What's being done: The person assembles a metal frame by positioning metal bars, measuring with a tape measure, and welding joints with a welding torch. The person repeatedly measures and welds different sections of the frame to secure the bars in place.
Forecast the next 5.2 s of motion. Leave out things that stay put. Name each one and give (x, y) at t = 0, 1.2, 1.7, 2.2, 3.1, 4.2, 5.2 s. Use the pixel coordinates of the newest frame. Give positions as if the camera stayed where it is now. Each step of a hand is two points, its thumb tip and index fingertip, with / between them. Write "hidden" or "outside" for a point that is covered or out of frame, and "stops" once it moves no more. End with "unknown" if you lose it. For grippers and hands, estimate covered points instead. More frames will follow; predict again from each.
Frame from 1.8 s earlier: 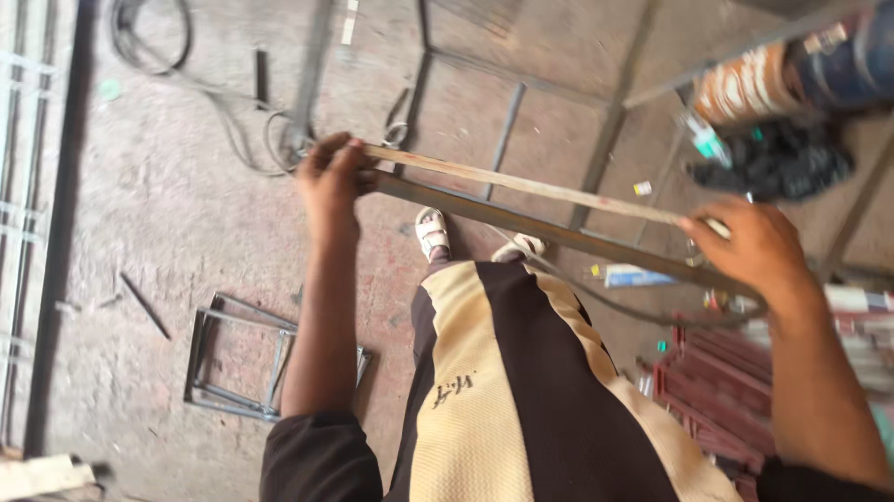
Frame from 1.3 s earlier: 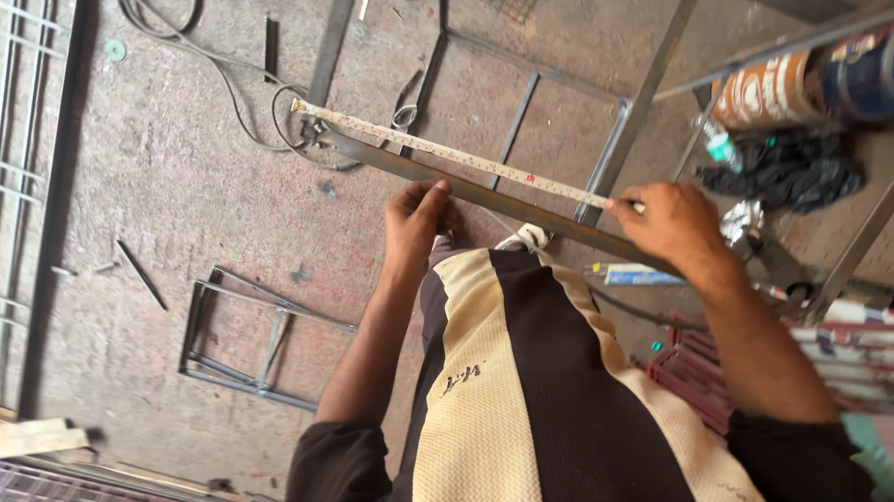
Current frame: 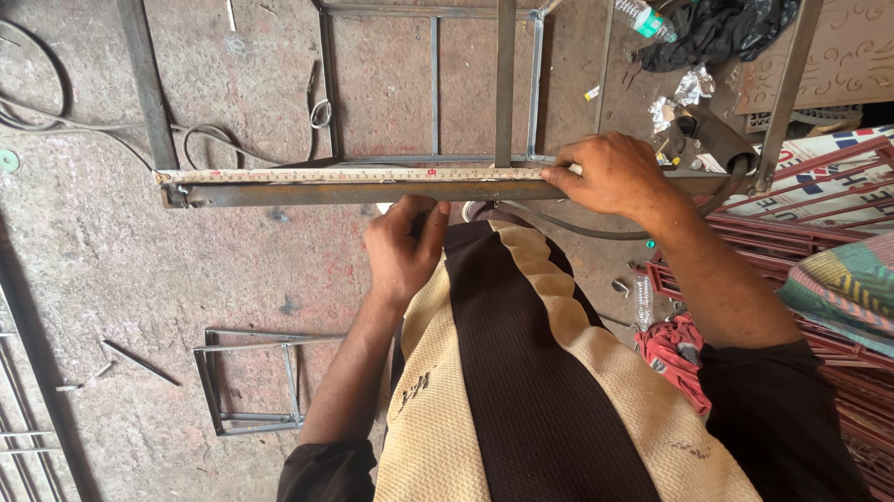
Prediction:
tape measure: (573, 170) hidden hidden outside (624, 136) (595, 150) (585, 94)
flat metal crossbar: (504, 77) (504, 77) (504, 77) (504, 77) (504, 77) (504, 77) (526, 44)
left hand: (442, 205)/(434, 214) (379, 139)/(377, 151) (381, 144)/(382, 155) (388, 141)/(386, 159) (430, 148)/(422, 164) (482, 106)/(474, 110) (526, 165)/(499, 177)

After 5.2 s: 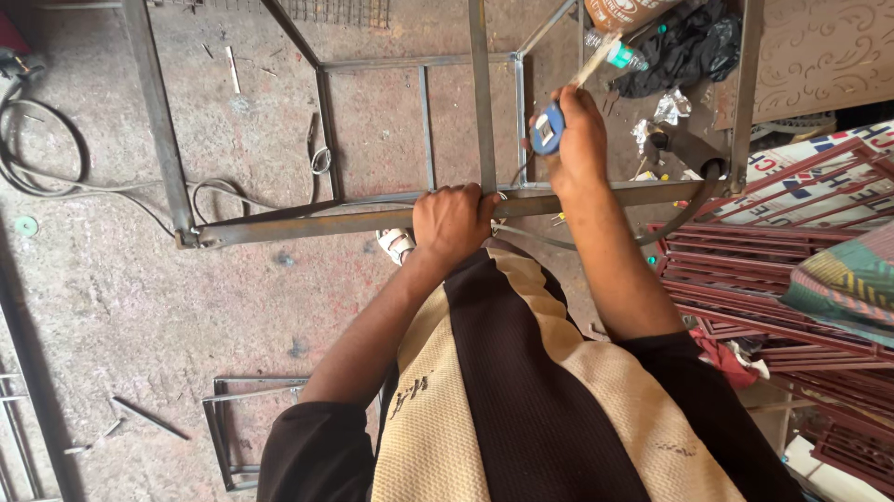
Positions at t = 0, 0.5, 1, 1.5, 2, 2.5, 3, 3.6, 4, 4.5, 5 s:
tape measure: (548, 130) (506, 121) (520, 135) (543, 131) (541, 134) (521, 220) (596, 179) (524, 192) (518, 188) (522, 181) (522, 179)
left hand: (497, 197)/(474, 211) (498, 198)/(475, 210) (495, 206)/(473, 215) (499, 206)/(473, 211) (495, 208)/(469, 212) (472, 198)/(468, 215) (101, 299)/(149, 276) (158, 231)/(166, 213) (166, 231)/(165, 224) (154, 219)/(145, 216) (150, 216)/(151, 218)
right hand: (569, 91)/(557, 100) (526, 79)/(520, 88) (530, 97)/(520, 105) (535, 121)/(526, 135) (532, 126)/(524, 138) (507, 223)/(509, 219) (568, 186)/(576, 177) (509, 189)/(523, 181) (497, 188)/(515, 179) (501, 180)/(518, 177) (501, 178)/(516, 176)

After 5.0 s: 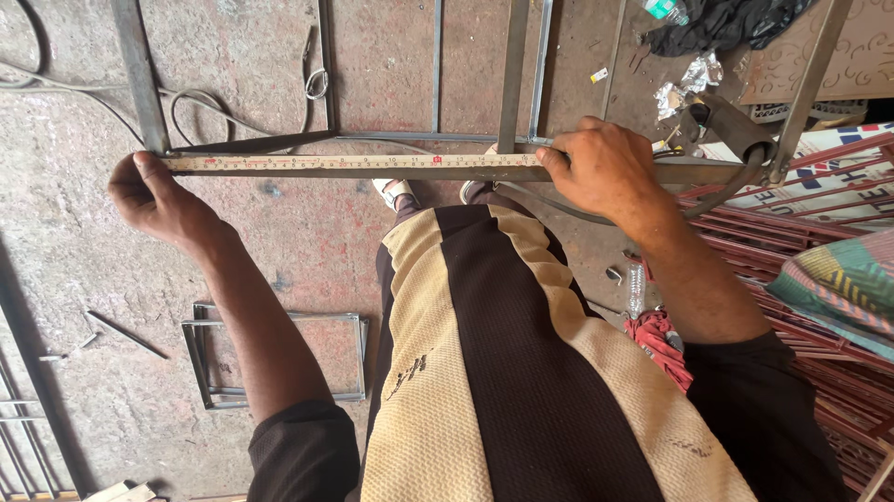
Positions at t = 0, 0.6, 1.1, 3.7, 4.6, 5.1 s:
tape measure: (562, 159) (579, 142) outside outside (593, 176) (615, 167)
left hand: (140, 159)/(142, 160) (212, 152)/(168, 146) (365, 153)/(353, 152) (362, 133)/(359, 148) (464, 215)/(460, 215) (460, 207)/(457, 224)
right hand: (539, 156)/(555, 153) (554, 140)/(562, 133) outside outside (565, 180)/(576, 169) (581, 173)/(594, 161)

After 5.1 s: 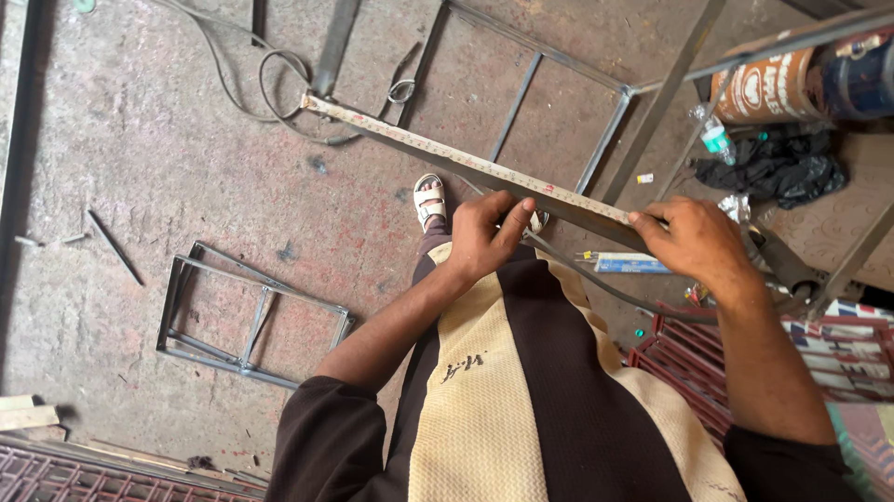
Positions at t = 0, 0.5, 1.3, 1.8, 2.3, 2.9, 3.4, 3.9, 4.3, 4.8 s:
tape measure: (659, 224) (634, 217) (627, 221) (645, 210) (723, 234) (709, 260) (608, 209) (598, 206) (596, 206) (609, 194)
flat metal crossbar: (662, 100) (662, 100) (662, 100) (662, 100) (662, 100) (624, 120) (620, 106) (619, 95) (609, 105) (609, 102)
left hand: (529, 203)/(516, 219) (539, 213)/(525, 223) (550, 214)/(533, 222) (554, 217)/(539, 224) (547, 188)/(537, 188) (577, 203)/(560, 201) (572, 204)/(557, 202) (566, 207)/(554, 205) (570, 206)/(555, 204) (575, 194)/(564, 191)
right hand: (630, 218)/(641, 215) (616, 211)/(618, 213) (610, 212)/(619, 221) (627, 201)/(632, 203) (704, 217)/(704, 212) (690, 242)/(689, 234) (583, 212)/(589, 201) (576, 215)/(574, 206) (578, 215)/(576, 208) (584, 203)/(584, 196)

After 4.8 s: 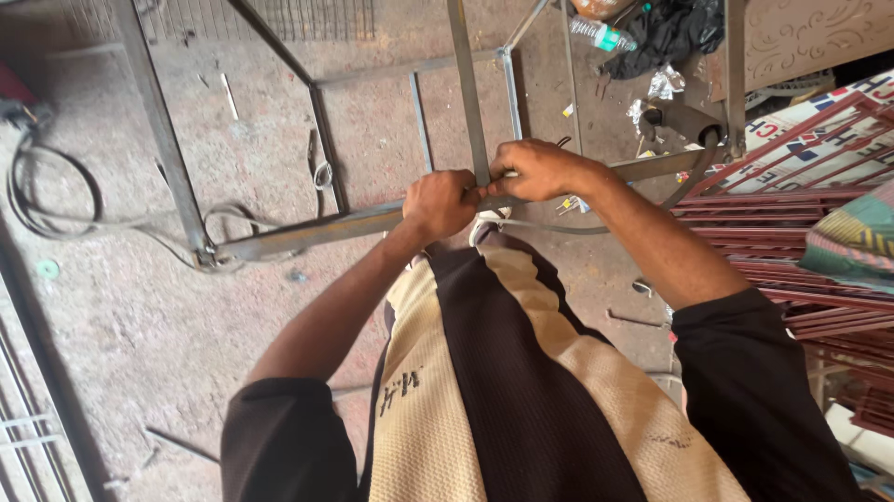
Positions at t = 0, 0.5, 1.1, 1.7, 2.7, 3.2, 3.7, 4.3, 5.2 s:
tape measure: (508, 174) (464, 243) (442, 410) (393, 473) (426, 450) (417, 445) stops
welding torch (electrode holder): (687, 121) (687, 121) (650, 80) (677, 106) (602, 425) (596, 410) (602, 387) (586, 413) (565, 410)
flat metal crossbar: (468, 91) (440, 79) stops
left hand: (482, 193)/(474, 194) (433, 225)/(451, 213) (419, 399)/(429, 389) (371, 463)/(377, 449) (408, 437)/(419, 424) (400, 430)/(409, 419) (399, 428)/(412, 418) (398, 431)/(405, 420) (394, 429)/(403, 418)
right hand: (493, 195)/(491, 188) (484, 231)/(483, 213) (635, 81)/(653, 52) (680, 121)/(722, 84) (608, 424)/(641, 421) (604, 413)/(631, 407) (602, 399)/(633, 392) (591, 414)/(622, 412) (578, 412)/(604, 411)

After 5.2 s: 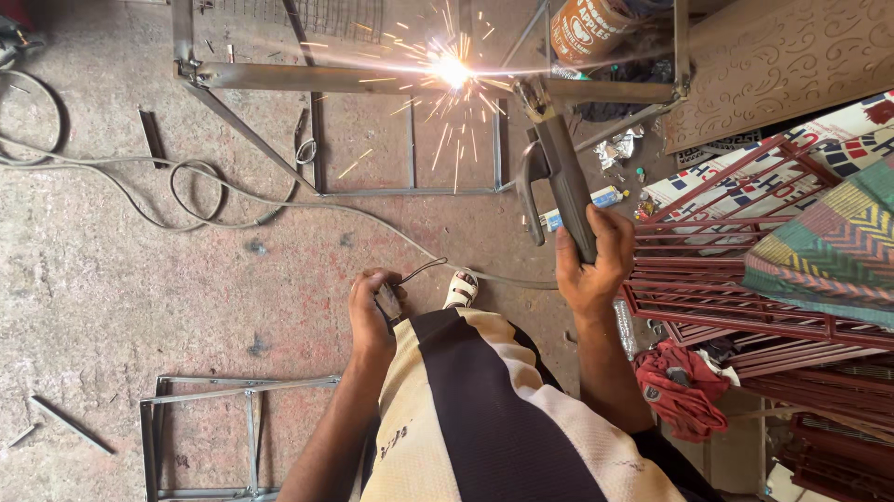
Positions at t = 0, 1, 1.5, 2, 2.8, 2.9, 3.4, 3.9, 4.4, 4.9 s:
welding torch (electrode holder): (562, 167) (557, 168) (576, 158) (571, 159) (568, 163) (568, 162) (568, 162) (580, 159) (438, 247) (409, 260)
left hand: (375, 280)/(385, 275) (376, 279)/(385, 276) (376, 282)/(381, 277) (377, 282)/(384, 277) (378, 280)/(387, 275) (377, 280)/(388, 275) (379, 279)/(388, 277) (383, 280)/(391, 278) (418, 297)/(423, 293) (406, 299)/(405, 287)
right hand: (564, 229)/(591, 207) (561, 227)/(586, 202) (577, 222)/(605, 198) (573, 220)/(599, 196) (570, 221)/(595, 197) (570, 220)/(595, 196) (569, 220)/(594, 196) (575, 223)/(604, 201) (467, 292)/(480, 264) (443, 305)/(453, 277)

